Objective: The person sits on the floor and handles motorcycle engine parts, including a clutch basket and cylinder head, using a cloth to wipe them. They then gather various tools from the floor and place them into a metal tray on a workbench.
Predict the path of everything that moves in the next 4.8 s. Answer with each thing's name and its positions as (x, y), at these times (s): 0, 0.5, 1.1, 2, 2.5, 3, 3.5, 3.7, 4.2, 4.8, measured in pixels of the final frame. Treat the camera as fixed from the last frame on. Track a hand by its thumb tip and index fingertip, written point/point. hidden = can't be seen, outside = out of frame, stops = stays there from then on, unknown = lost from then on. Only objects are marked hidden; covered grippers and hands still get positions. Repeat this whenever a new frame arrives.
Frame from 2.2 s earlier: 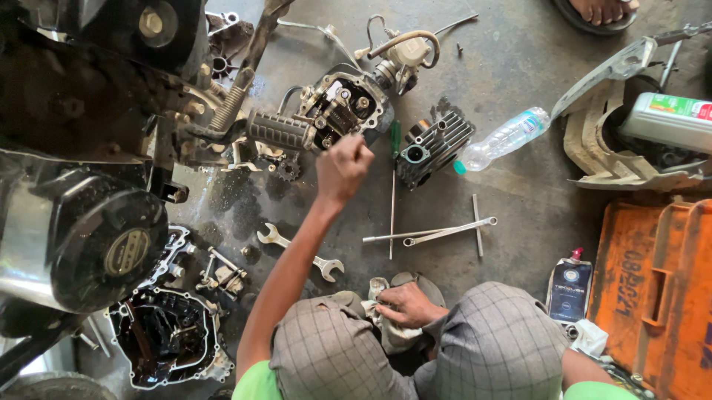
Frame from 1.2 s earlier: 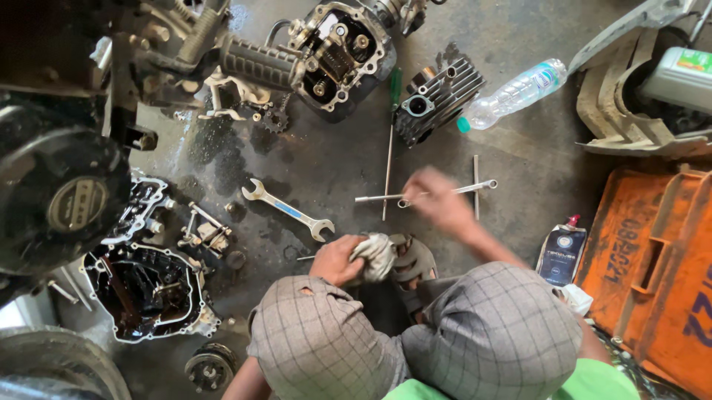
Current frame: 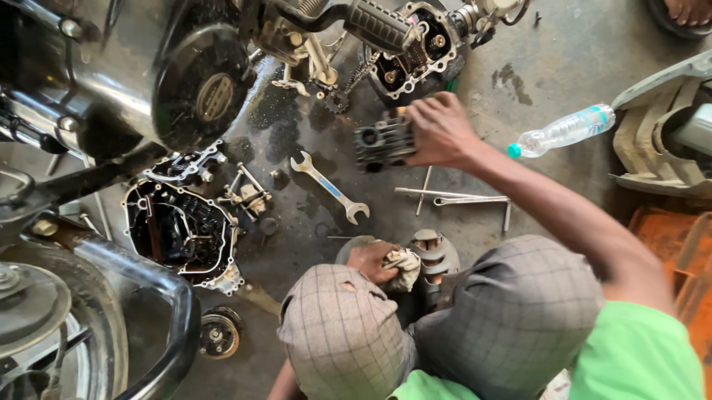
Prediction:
dirty white cloth rag: (402, 268) (402, 266) (400, 241) (409, 227) (411, 240) (400, 265) (399, 253) (400, 254) (405, 243) (412, 292)
finned engine cylinder block: (386, 143) (360, 140) (359, 142) (371, 136) (377, 185) (376, 189) (377, 132) (368, 131) stops
left hand: (396, 269)/(397, 251) (393, 269)/(393, 250) (398, 237)/(390, 225) (374, 138)/(367, 128) (386, 235)/(397, 227) (386, 240)/(395, 232) (376, 128)/(373, 109) (337, 132)/(332, 118) (401, 242)/(399, 224) (408, 277)/(402, 272)
right hand: (410, 161)/(412, 114) (388, 163)/(376, 97) (401, 229)/(397, 228) (401, 244)/(404, 219) (404, 259)/(409, 232) (402, 286)/(389, 257) (398, 264)/(392, 243) (401, 260)/(398, 243) (401, 216)/(400, 225) (442, 178)/(448, 177)

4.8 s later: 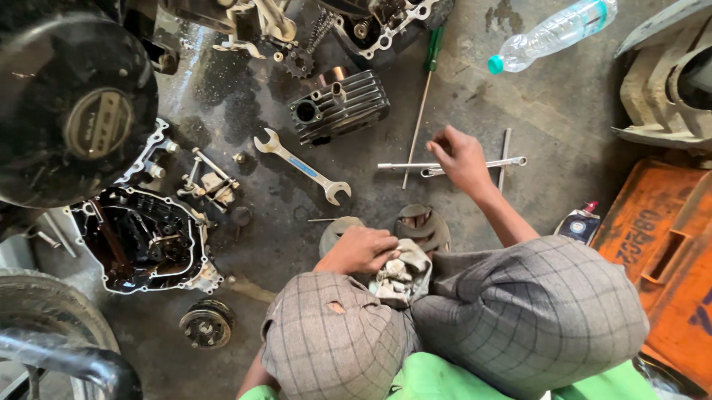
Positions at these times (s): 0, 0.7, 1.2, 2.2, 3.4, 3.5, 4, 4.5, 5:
dirty white cloth rag: (402, 274) (396, 272) (396, 271) (396, 270) (385, 264) stops
T-handle socket wrench: (428, 166) (428, 166) (444, 161) (454, 149) (423, 190) (414, 198) (416, 196) (378, 191) (360, 200)
ring spanner: (487, 164) (487, 164) (471, 161) (436, 130) (427, 136) (414, 147) (417, 152) (393, 152) (366, 155)
long green-handled screwdriver: (424, 94) (424, 94) (424, 94) (424, 94) (445, 143) (432, 155) (434, 163) (416, 163) (392, 162)
large open-end spanner with blue label: (301, 167) (301, 167) (301, 167) (301, 167) (301, 167) (303, 168) (305, 180) (280, 242) (337, 212)
left hand: (398, 256)/(391, 249) (387, 258)/(377, 256) (387, 253)/(379, 252) (390, 246)/(381, 246) (327, 195)/(334, 176) (328, 190)/(340, 173) (337, 191)/(339, 185) (313, 225)/(310, 212) (337, 171)/(362, 185)
right hand: (429, 144)/(436, 142) (439, 156)/(442, 151) (464, 172)/(455, 161) (432, 137)/(437, 136) (431, 147)/(429, 163) (422, 154)/(422, 172) (423, 165)/(421, 181) (408, 165)/(408, 182) (388, 174)/(386, 190)

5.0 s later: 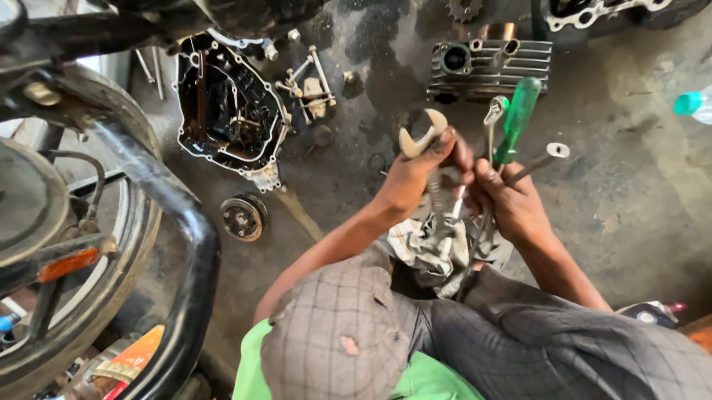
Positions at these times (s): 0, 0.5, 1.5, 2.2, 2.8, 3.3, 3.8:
dirty white cloth rag: (429, 247) (429, 247) (429, 247) (426, 243) (612, 207) hidden hidden
T-handle socket wrench: (512, 183) (487, 197) (552, 220) (494, 235) (634, 237) outside hidden
ring spanner: (491, 136) (514, 156) (561, 197) hidden hidden hidden hidden
long green-handled screwdriver: (504, 156) (487, 170) (568, 211) (428, 258) (596, 202) hidden hidden
large open-end spanner with blue label: (432, 178) (459, 170) (541, 191) (480, 246) hidden hidden hidden
small hex key: (397, 178) (397, 178) (398, 184) (378, 116) hidden hidden hidden
left hand: (442, 136)/(455, 163) (470, 154)/(468, 156) (386, 182)/(384, 181) (380, 119)/(369, 114) (328, 183)/(344, 147) outside unknown
right hand: (485, 166)/(472, 180) (461, 195)/(466, 187) (527, 197)/(539, 197) (448, 256)/(439, 242) (571, 218)/(572, 189) unknown

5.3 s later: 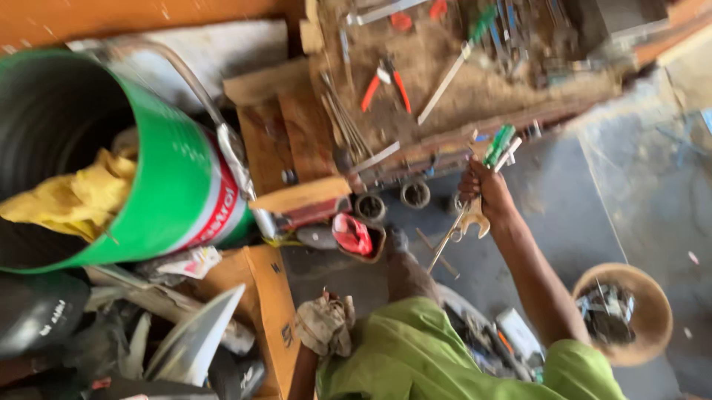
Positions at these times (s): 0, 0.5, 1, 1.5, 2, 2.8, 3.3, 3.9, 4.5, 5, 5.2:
dirty white cloth rag: (325, 324) (331, 326) (329, 284) (441, 199) (452, 193) (531, 147) (662, 200) outside hidden hidden hidden
T-handle socket wrench: (467, 211) (459, 66) (467, 59) (467, 59) (467, 59) hidden hidden hidden hidden hidden hidden
long green-handled screwdriver: (491, 159) outside (470, 39) (470, 39) (470, 39) (470, 39) hidden hidden hidden hidden hidden
large open-end spanner with blue label: (476, 194) (458, 16) (457, 10) (456, 3) (456, 3) hidden hidden hidden hidden hidden hidden
small hex key: hidden hidden hidden hidden hidden (517, 135) hidden hidden outside outside outside
left hand: (336, 293)/(342, 290) (330, 302)/(336, 299) (333, 261)/(341, 262) (443, 187)/(449, 194) (450, 175)/(456, 184) (517, 151)/(511, 165) (622, 168)/(619, 175) outside outside outside outside
right hand: (467, 150)/(473, 167) outside (416, 60)/(409, 51) (596, 34)/(590, 33) (577, 32)/(567, 36) (525, 149)/(528, 144) (614, 191)/(634, 198) (669, 262)/(648, 254) outside outside outside

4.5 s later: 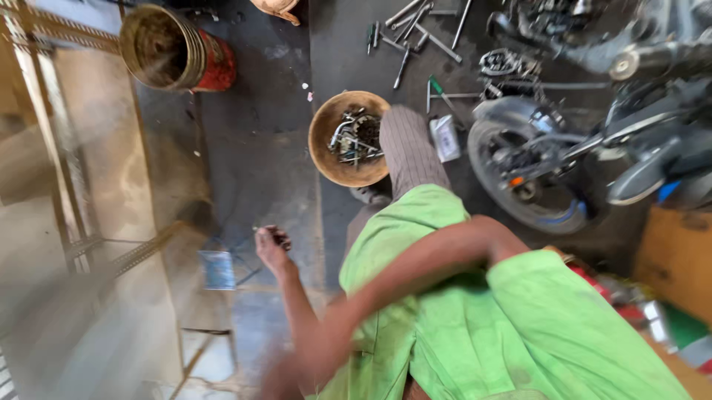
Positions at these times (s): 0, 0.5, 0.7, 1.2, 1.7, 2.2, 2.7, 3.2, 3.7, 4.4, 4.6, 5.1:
small hex key: (259, 230) (221, 156) (224, 75) outside outside outside outside (382, 3) outside outside outside outside
left hand: (258, 225)/(272, 225) (231, 152)/(243, 158) (236, 80)/(244, 84) outside outside outside outside outside outside outside outside outside
right hand: (280, 372)/(256, 383) (264, 114)/(233, 119) outside outside outside outside outside (386, 0)/(388, 4) outside outside outside outside

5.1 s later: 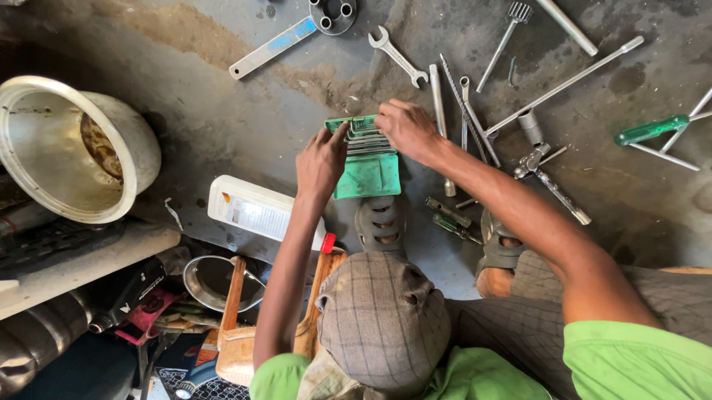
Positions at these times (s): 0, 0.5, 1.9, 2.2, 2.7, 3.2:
left hand: (345, 143)/(346, 123) (351, 134)/(344, 123) (350, 135)/(349, 128) (341, 138)/(345, 128) (340, 133)/(340, 134) (334, 108)/(327, 85)
right hand: (382, 126)/(388, 127) (387, 133)/(388, 133) (386, 138)/(386, 132) (374, 144)/(377, 144) (366, 143)/(370, 141) (405, 143)/(407, 134)

